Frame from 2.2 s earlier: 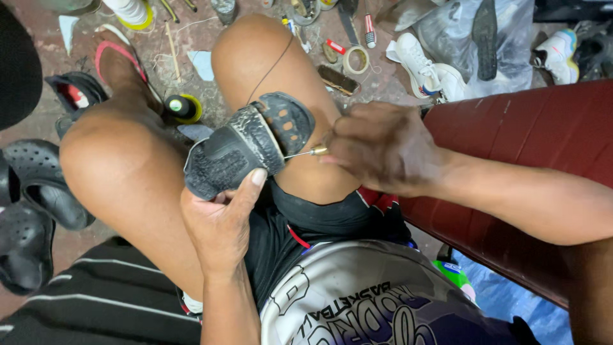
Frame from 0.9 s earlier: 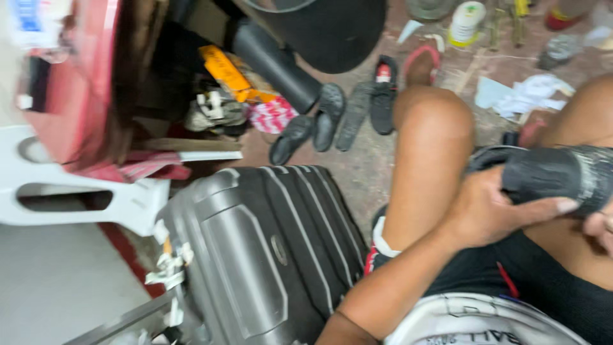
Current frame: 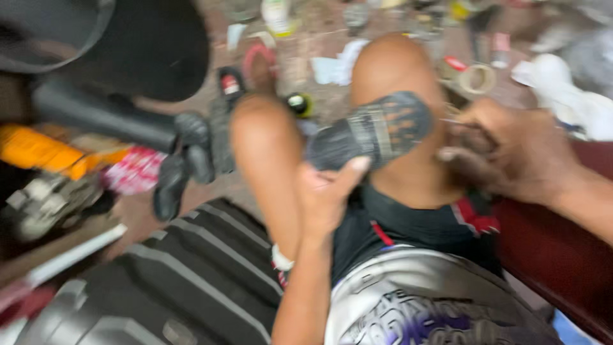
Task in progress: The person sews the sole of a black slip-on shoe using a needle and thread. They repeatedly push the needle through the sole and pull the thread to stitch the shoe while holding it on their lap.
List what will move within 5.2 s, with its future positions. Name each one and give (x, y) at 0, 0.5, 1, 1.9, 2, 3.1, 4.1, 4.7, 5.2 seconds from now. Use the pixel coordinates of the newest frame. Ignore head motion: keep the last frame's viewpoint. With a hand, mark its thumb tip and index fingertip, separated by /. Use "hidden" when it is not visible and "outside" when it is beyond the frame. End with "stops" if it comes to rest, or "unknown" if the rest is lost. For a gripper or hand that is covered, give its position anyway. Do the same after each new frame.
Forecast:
black sneaker with peeling sole: (362, 137) (358, 156) (351, 160) (372, 151) (377, 149) (385, 146) (488, 177) (438, 183) (434, 140)
brass-handled stitching awl: (469, 127) (433, 174) (401, 186) (416, 169) (418, 168) (421, 175) hidden hidden hidden
left hand: (368, 165)/(359, 158) (338, 182)/(337, 164) (324, 182)/(327, 155) (381, 177)/(369, 159) (386, 176)/(374, 152) (400, 181)/(392, 171) (416, 228)/(375, 140) (364, 221)/(355, 156) (398, 191)/(425, 164)
right hand: (433, 155)/(431, 149) (415, 182)/(406, 153) (412, 193)/(394, 175) (427, 206)/(413, 169) (427, 193)/(420, 169) (427, 179)/(438, 174) (576, 88)/(566, 76) (536, 123)/(527, 97) (525, 137)/(515, 136)

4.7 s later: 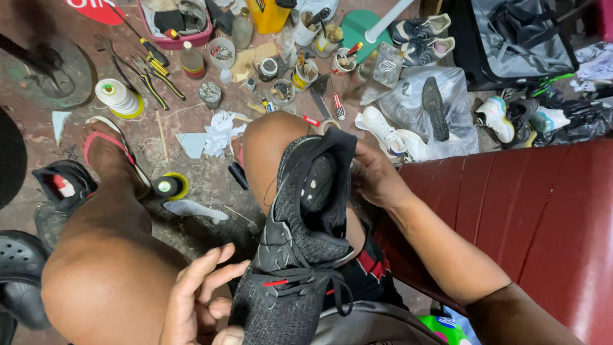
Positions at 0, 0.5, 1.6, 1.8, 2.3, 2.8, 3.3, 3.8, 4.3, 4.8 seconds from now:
black sneaker with peeling sole: (299, 244) (279, 208) (267, 213) (265, 211) (269, 214) (267, 217) (269, 219) (266, 213) (262, 215) (256, 219)
brass-handled stitching awl: hidden hidden (319, 216) hidden hidden hidden hidden hidden hidden (342, 190)
black sewing thread: (268, 190) (268, 190) (268, 190) (268, 190) (268, 190) (268, 190) (268, 190) (268, 190) (268, 190) (339, 196)
left hand: (246, 324)/(211, 254) (264, 285)/(276, 251) (257, 241)/(260, 249) (255, 239)/(261, 247) (271, 240)/(274, 240) (265, 246)/(265, 246) (270, 247)/(270, 244) (265, 241)/(263, 243) (261, 240)/(262, 231) (247, 250)/(246, 247)
right hand: (344, 166)/(331, 146) (342, 183)/(336, 183) (332, 217)/(323, 209) (342, 223)/(327, 209) (329, 222)/(322, 214) (329, 227)/(325, 218) (320, 232)/(331, 218) (314, 226)/(345, 198) (314, 228)/(333, 210) (344, 192)/(371, 182)

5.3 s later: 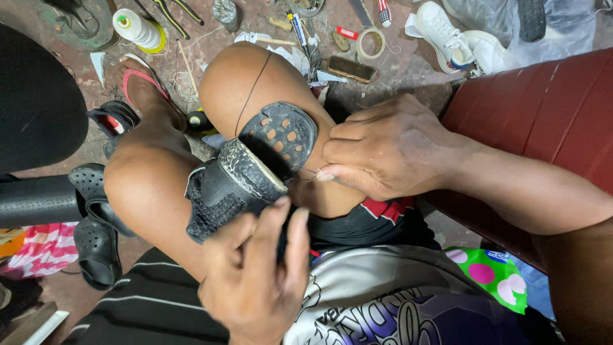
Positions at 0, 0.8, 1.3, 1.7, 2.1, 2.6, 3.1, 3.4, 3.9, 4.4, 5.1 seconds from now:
black sneaker with peeling sole: (239, 182) (239, 182) (225, 192) (232, 188) (236, 186) (236, 186) (236, 186) (236, 186) (236, 181) (240, 182) (239, 175)
brass-handled stitching awl: (318, 177) (329, 186) (315, 210) (321, 204) (341, 212) (357, 172) (341, 180) (330, 184) (333, 174) (384, 157) (384, 154)
black sewing thread: (302, 176) (328, 188) (250, 242) (239, 241) (237, 238) (304, 187) (294, 196) (290, 204) (300, 201) (336, 180) (329, 170)
left hand: (297, 216)/(277, 208) (290, 206)/(288, 197) (204, 268)/(183, 261) (182, 264)/(172, 253) (188, 259)/(179, 243) (175, 261)/(155, 249) (232, 227)/(218, 220) (238, 224)/(223, 218) (282, 194)/(227, 184) (278, 206)/(219, 193) (280, 185)/(268, 180)
right hand: (326, 180)/(349, 162) (331, 204)/(338, 188) (274, 214)/(272, 205) (275, 201)/(268, 191) (283, 213)/(277, 194) (309, 185)/(297, 167) (295, 193)/(295, 181) (291, 198)/(296, 187) (303, 172)/(305, 178) (343, 140)/(339, 142) (347, 134)/(339, 136)

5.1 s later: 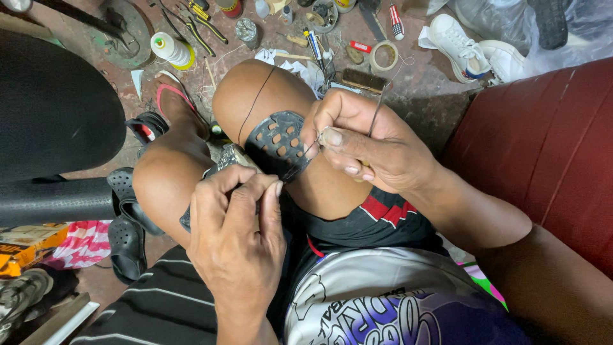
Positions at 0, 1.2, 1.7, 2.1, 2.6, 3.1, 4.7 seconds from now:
brass-handled stitching awl: (367, 151) (349, 146) (311, 200) (325, 173) (314, 215) (328, 178) (395, 42)
black sewing thread: (299, 161) (281, 177) (224, 227) (226, 225) (225, 229) (282, 196) (297, 226)
left hand: (275, 182)/(264, 177) (253, 196)/(244, 188) (178, 251)/(157, 230) (179, 246)/(150, 220) (180, 243)/(155, 227) (194, 239)/(175, 218) (321, 228)/(204, 178)
right hand: (331, 133)/(326, 136) (300, 156)/(299, 159) (275, 188)/(266, 181) (297, 195)/(300, 190) (277, 192)/(266, 181) (305, 204)/(305, 205) (327, 20)/(302, 12)

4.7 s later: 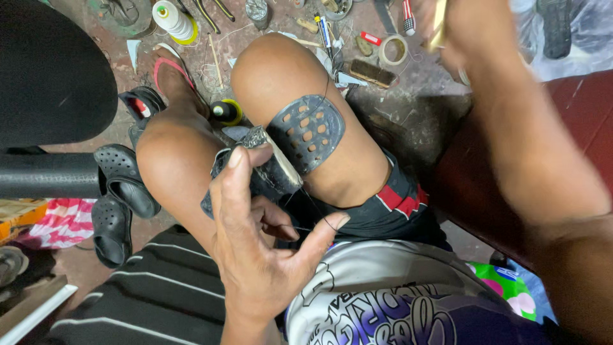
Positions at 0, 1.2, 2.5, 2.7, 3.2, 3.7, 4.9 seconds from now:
black sneaker with peeling sole: (266, 168) (265, 166) (268, 164) (268, 166) (280, 153) (264, 163) (247, 172)
brass-handled stitching awl: (438, 27) (336, 154) (347, 157) (345, 156) (353, 146) (339, 158) (365, 134)
black sewing thread: (316, 213) (321, 158) (202, 207) (209, 211) (169, 214) (169, 214) (311, 161)
left hand: (339, 217)/(228, 153) (256, 194)/(260, 199) (191, 227)/(178, 268) (186, 221)/(181, 253) (221, 221)/(226, 204) (259, 192)/(256, 180) (227, 202)/(224, 186)
right hand: outside (293, 199)/(273, 131) (308, 194)/(290, 134) (311, 192)/(292, 134) (321, 182)/(311, 119) (313, 198)/(290, 115) (336, 144)/(335, 150)

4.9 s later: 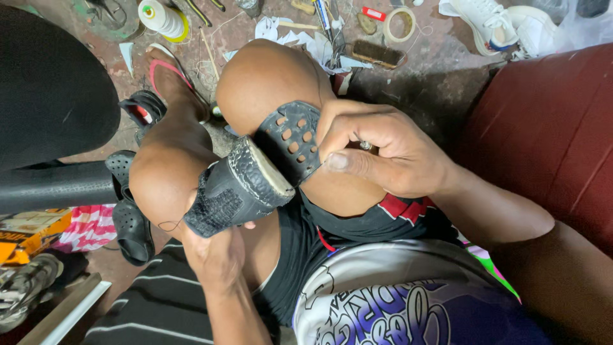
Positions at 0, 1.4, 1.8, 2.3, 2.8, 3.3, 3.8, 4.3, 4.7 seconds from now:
black sneaker with peeling sole: (245, 184) (269, 184) (269, 184) (256, 190) (249, 198) (256, 193) stops
brass-handled stitching awl: (365, 146) (372, 145) (367, 158) (440, 107) (387, 149) (336, 188) (289, 226) stops
black sewing thread: (308, 175) (322, 183) (302, 186) (311, 151) stops
left hand: (229, 215)/(224, 199) (254, 217)/(217, 238) (269, 231)/(250, 200) (216, 219)/(231, 194) (209, 221)/(222, 192) (234, 219)/(241, 205) (231, 220)/(235, 205) (233, 218)/(239, 206) (230, 220)/(240, 192)
right hand: (333, 159)/(333, 163) (357, 134)/(370, 153) (348, 134)/(356, 160) (489, 51)/(445, 94) (325, 212)/(306, 199) (316, 250)/(279, 245) (313, 225)/(273, 211) (319, 224)/(273, 205) (323, 222)/(269, 208)

